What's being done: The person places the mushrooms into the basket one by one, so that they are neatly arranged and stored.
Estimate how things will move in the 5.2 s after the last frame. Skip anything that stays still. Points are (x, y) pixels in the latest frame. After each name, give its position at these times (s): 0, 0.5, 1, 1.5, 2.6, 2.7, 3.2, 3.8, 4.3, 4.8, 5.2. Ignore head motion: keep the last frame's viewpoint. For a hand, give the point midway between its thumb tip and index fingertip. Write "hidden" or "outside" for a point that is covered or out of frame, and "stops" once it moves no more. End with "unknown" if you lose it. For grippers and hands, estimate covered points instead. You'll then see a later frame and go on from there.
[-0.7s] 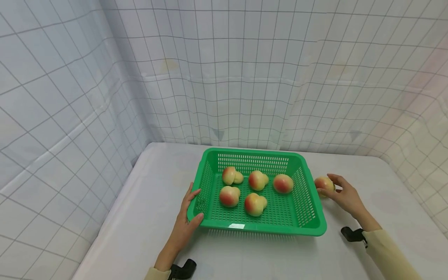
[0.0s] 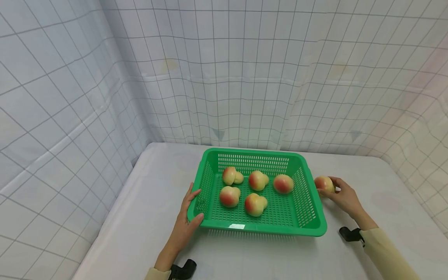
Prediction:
red and yellow toy mushroom: (323, 185) (324, 185) (326, 186) (328, 186) (334, 177) (333, 177) (328, 175) (321, 178) (312, 182) (304, 187) (297, 190)
right hand: (316, 183) (317, 183) (318, 184) (322, 185) (327, 177) (326, 176) (321, 177) (313, 179) (304, 183) (294, 189) (287, 192)

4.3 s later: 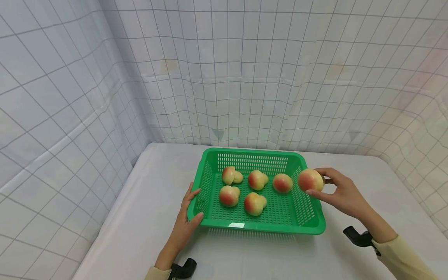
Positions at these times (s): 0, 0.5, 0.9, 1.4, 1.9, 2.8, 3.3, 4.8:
red and yellow toy mushroom: (311, 181) (303, 186) (296, 189) (290, 191) (283, 194) (278, 203) (279, 204) (283, 204)
right hand: (303, 182) (293, 188) (287, 191) (280, 195) (274, 196) (271, 206) (272, 206) (276, 206)

